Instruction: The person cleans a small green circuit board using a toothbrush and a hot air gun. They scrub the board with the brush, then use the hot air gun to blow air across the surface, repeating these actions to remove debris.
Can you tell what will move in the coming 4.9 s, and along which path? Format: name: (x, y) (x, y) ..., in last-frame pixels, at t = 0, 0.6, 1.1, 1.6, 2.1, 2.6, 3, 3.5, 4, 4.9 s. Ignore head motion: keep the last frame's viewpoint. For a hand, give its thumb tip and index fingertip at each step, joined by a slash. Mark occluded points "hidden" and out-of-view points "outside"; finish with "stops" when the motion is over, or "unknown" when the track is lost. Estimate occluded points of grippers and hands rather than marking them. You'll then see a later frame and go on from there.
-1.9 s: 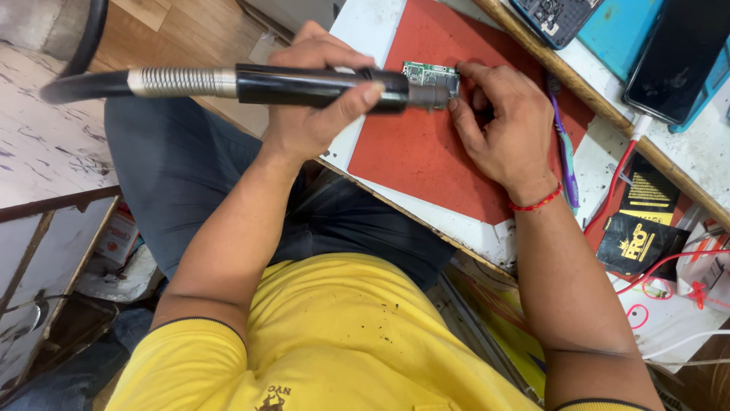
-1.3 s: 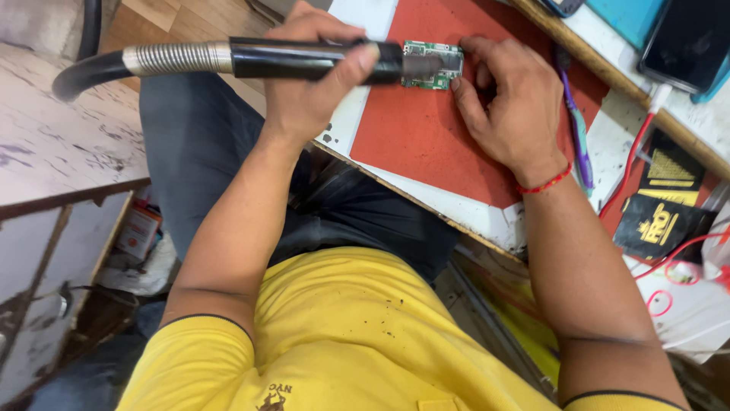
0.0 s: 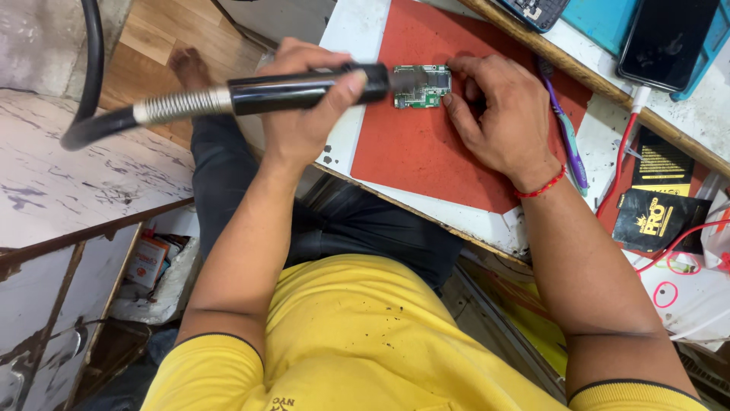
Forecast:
black hot air gun: (310, 90) (305, 86) (302, 82) (298, 89) (304, 97) (311, 99) (314, 105) (312, 105) (313, 96) (316, 103)
left hand: (363, 88)/(347, 70) (359, 81)/(344, 62) (360, 81)/(343, 61) (351, 80)/(336, 60) (346, 83)/(333, 62) (349, 92)/(338, 70) (354, 94)/(341, 71) (352, 98)/(341, 75) (359, 95)/(346, 70) (363, 100)/(349, 76)

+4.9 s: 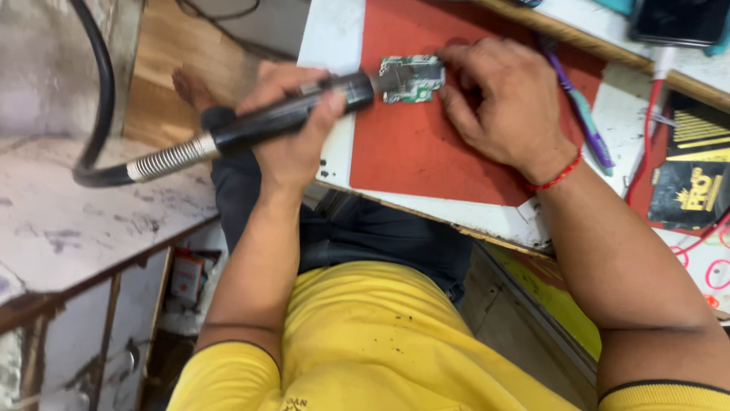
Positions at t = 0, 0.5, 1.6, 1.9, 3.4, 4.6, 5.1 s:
black hot air gun: (294, 114) (289, 102) (288, 116) (287, 104) (291, 121) (288, 115) (280, 100)
small green circuit board: (412, 79) (413, 73) (410, 74) (412, 63) (403, 71) stops
left hand: (343, 103)/(326, 78) (343, 99)/(325, 74) (334, 94)/(320, 74) (333, 91)/(318, 71) (335, 103)/(319, 76) (336, 98)/(318, 75) (334, 96)/(315, 72)
right hand: (445, 88)/(446, 63) (447, 82)/(446, 56) (447, 82)/(442, 55) (450, 75)/(449, 50) (438, 82)/(436, 53) stops

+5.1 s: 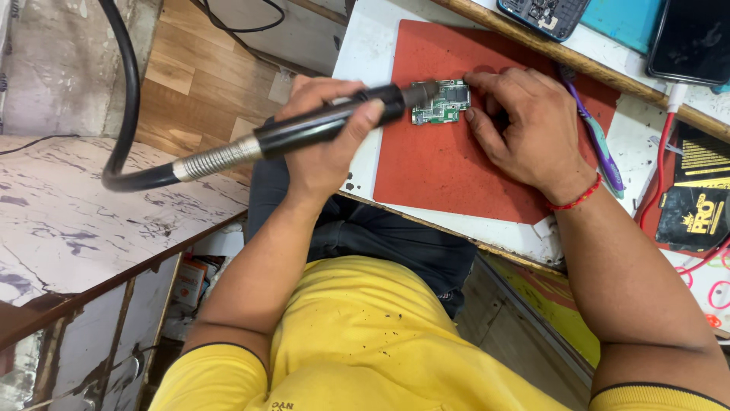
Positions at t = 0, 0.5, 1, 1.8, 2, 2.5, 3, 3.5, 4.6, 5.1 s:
black hot air gun: (331, 121) (328, 122) (330, 134) (333, 137) (332, 133) (317, 123) (319, 129) (338, 141) (333, 128) (341, 138)
small green circuit board: (440, 102) (438, 100) (439, 98) (441, 101) (441, 103) (444, 105) (458, 99) (455, 100) (455, 105) (453, 112)
left hand: (382, 120)/(364, 97) (382, 122)/(364, 99) (377, 125)/(361, 103) (381, 130)/(365, 104) (377, 126)/(363, 102) (370, 120)/(355, 101) (366, 119)/(355, 104) (377, 124)/(364, 105) (380, 121)/(365, 99) (382, 121)/(363, 100)
right hand: (471, 111)/(470, 82) (472, 109)/(472, 79) (471, 111)/(471, 83) (474, 111)/(471, 84) (474, 113)/(471, 82) (476, 110)/(479, 88) (462, 139)/(490, 103) (466, 137)/(476, 64) (469, 141)/(474, 78) (469, 148)/(472, 82)

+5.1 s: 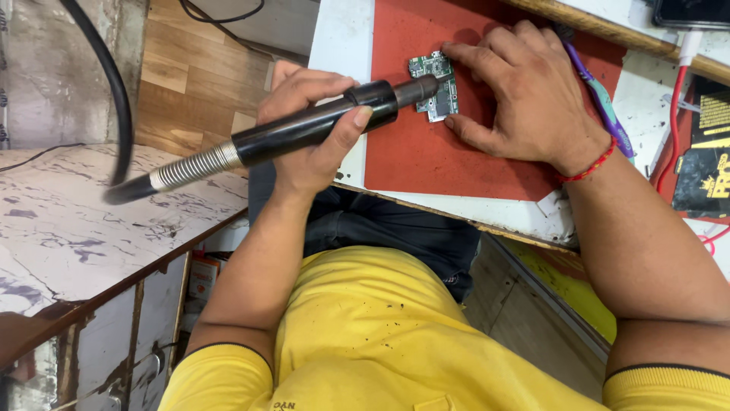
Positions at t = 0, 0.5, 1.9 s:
black hot air gun: (316, 124) (312, 120) outside
small green circuit board: (433, 86) (434, 87) (417, 81)
left hand: (357, 102)/(336, 82) (358, 106)/(339, 84) (148, 57)/(159, 18)
right hand: (456, 123)/(451, 51) (453, 122)/(452, 53) (449, 118)/(519, 50)

